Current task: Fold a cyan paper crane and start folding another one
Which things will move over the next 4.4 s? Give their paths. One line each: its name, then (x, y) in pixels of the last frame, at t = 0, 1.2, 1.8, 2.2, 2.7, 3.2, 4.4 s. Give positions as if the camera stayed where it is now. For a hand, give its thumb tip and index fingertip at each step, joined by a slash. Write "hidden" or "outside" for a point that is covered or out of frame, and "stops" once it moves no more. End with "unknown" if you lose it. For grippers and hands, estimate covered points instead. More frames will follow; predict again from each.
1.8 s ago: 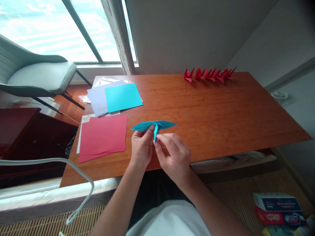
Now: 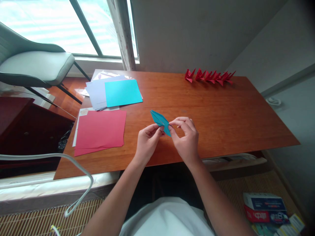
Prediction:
cyan folded paper crane: (162, 123) (158, 121) (160, 119) (162, 121) (165, 124) (171, 126) (166, 125)
left hand: (167, 127)/(168, 128) (163, 125)/(163, 124) (163, 126)/(165, 124) (166, 128)/(167, 127) (165, 128)/(164, 128) (166, 131)/(163, 129) (172, 136)/(168, 134)
right hand: (171, 126)/(169, 125) (164, 130)/(157, 124) (165, 127)/(161, 124) (168, 127)/(164, 126) (166, 128)/(164, 127) (171, 131)/(170, 128) (167, 132)/(167, 129)

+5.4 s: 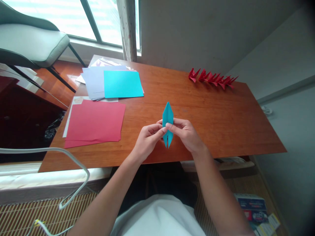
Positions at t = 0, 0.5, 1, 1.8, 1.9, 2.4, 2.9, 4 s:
cyan folded paper crane: (168, 125) (166, 123) (170, 118) (170, 119) (171, 117) (175, 118) (166, 122) (169, 124)
left hand: (170, 128)/(170, 136) (168, 127)/(167, 133) (175, 132)/(171, 136) (175, 132)/(171, 136) (175, 132)/(171, 136) (166, 124)/(171, 125) (171, 129)/(172, 131) (169, 131)/(170, 138)
right hand: (166, 124)/(160, 123) (174, 100)/(168, 109) (166, 109)/(171, 116) (168, 111)/(171, 117) (170, 108)/(173, 115) (173, 109)/(175, 115) (168, 114)/(167, 121) (174, 118)/(176, 113)

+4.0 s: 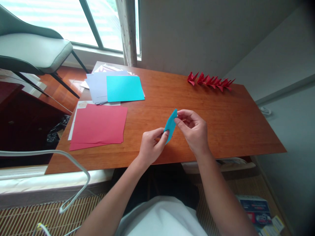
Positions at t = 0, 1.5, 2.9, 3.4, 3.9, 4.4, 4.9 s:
left hand: (170, 133)/(171, 140) (172, 133)/(173, 132) (170, 131)/(172, 131) (168, 129)/(172, 128) (165, 128)/(170, 127) (170, 131)/(174, 130) (166, 128)/(170, 127)
right hand: (175, 120)/(177, 115) (173, 131)/(169, 133) (170, 128)/(172, 131) (170, 129)/(167, 129) (172, 131)/(164, 132) (168, 129)/(167, 127) (168, 135)/(160, 131)

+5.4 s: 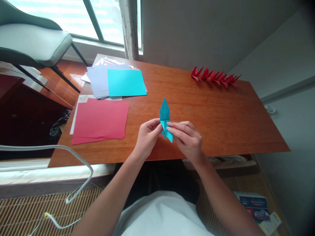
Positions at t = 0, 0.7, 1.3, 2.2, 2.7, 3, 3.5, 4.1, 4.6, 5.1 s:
right hand: (173, 133)/(165, 130) (174, 121)/(169, 120) (170, 123)/(167, 125) (171, 121)/(165, 120) (168, 122)/(169, 121) (166, 121)/(168, 120) (169, 122)/(170, 122) (168, 122)/(167, 122) (170, 127)/(166, 125) (169, 133)/(162, 133)

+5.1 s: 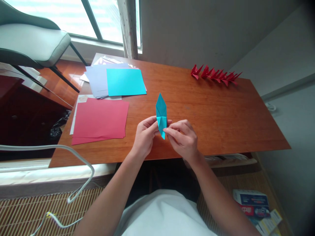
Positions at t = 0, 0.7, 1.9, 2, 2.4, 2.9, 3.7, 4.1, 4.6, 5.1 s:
cyan folded paper crane: (161, 117) (164, 116) (169, 120) (169, 119) (170, 119) (170, 121) (169, 122) (170, 122) (171, 119) (173, 115)
left hand: (164, 121)/(167, 120) (165, 119)/(169, 119) (171, 124)/(174, 124) (170, 123)/(174, 124) (170, 123)/(172, 121) (171, 123)/(171, 123) (170, 123)/(171, 126) (169, 123)/(170, 126) (176, 129)/(173, 131) (178, 131)/(174, 132)
right hand: (169, 132)/(162, 132) (174, 123)/(171, 121) (172, 124)/(172, 123) (172, 123)/(172, 123) (173, 123)/(173, 124) (172, 123)/(172, 123) (172, 125)/(171, 124) (171, 123)/(172, 124) (173, 121)/(174, 122) (174, 119)/(176, 119)

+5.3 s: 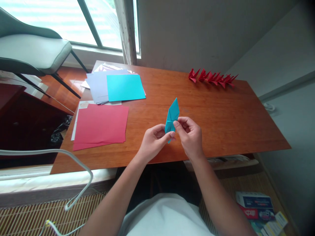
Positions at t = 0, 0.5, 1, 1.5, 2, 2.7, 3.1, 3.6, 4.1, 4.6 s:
cyan folded paper crane: (172, 119) (169, 125) (168, 126) (169, 123) (171, 118) (177, 116) (171, 116) (166, 120) (167, 123) (170, 124)
left hand: (177, 133)/(174, 133) (168, 127)/(167, 128) (167, 127)/(165, 130) (171, 129)/(170, 134) (175, 132)/(171, 134) (174, 132)/(171, 124) (168, 132)/(170, 120) (167, 127)/(165, 124) (169, 129)/(171, 126) (171, 131)/(172, 133)
right hand: (174, 122)/(175, 123) (171, 127)/(171, 127) (169, 128)/(170, 128) (171, 126)/(172, 126) (173, 123)/(174, 124) (179, 119)/(179, 121) (171, 124)/(168, 125) (171, 124)/(171, 121) (171, 126)/(170, 126) (167, 128)/(163, 124)

